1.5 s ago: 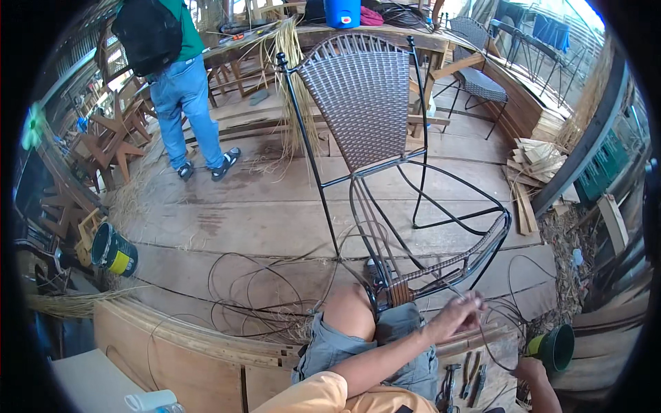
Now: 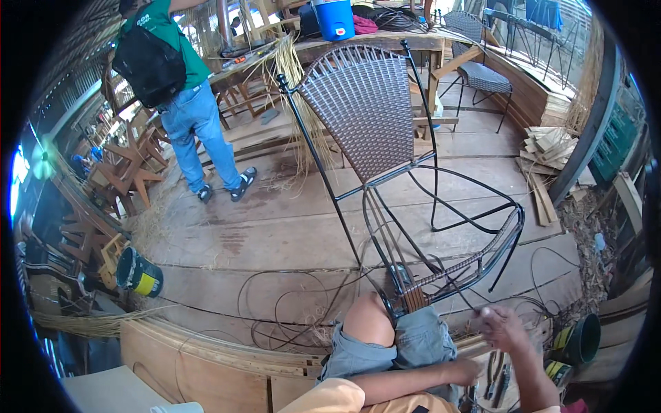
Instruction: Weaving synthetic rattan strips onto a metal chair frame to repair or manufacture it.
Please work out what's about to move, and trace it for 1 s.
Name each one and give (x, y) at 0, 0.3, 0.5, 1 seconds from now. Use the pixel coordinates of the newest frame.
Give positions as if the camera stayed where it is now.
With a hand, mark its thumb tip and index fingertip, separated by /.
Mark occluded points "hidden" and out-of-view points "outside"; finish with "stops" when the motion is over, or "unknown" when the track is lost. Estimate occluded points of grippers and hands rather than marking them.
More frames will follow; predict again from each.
long dark brown synthetic rattan strip: (472, 307) (500, 315) (483, 318) (502, 329)
left hand: (472, 379)/(484, 368) (495, 304)/(496, 312) (460, 394)/(461, 390) (487, 352)/(480, 355)
right hand: (486, 308)/(475, 318) (547, 361)/(551, 358) (491, 312)/(481, 325) (523, 338)/(525, 334)

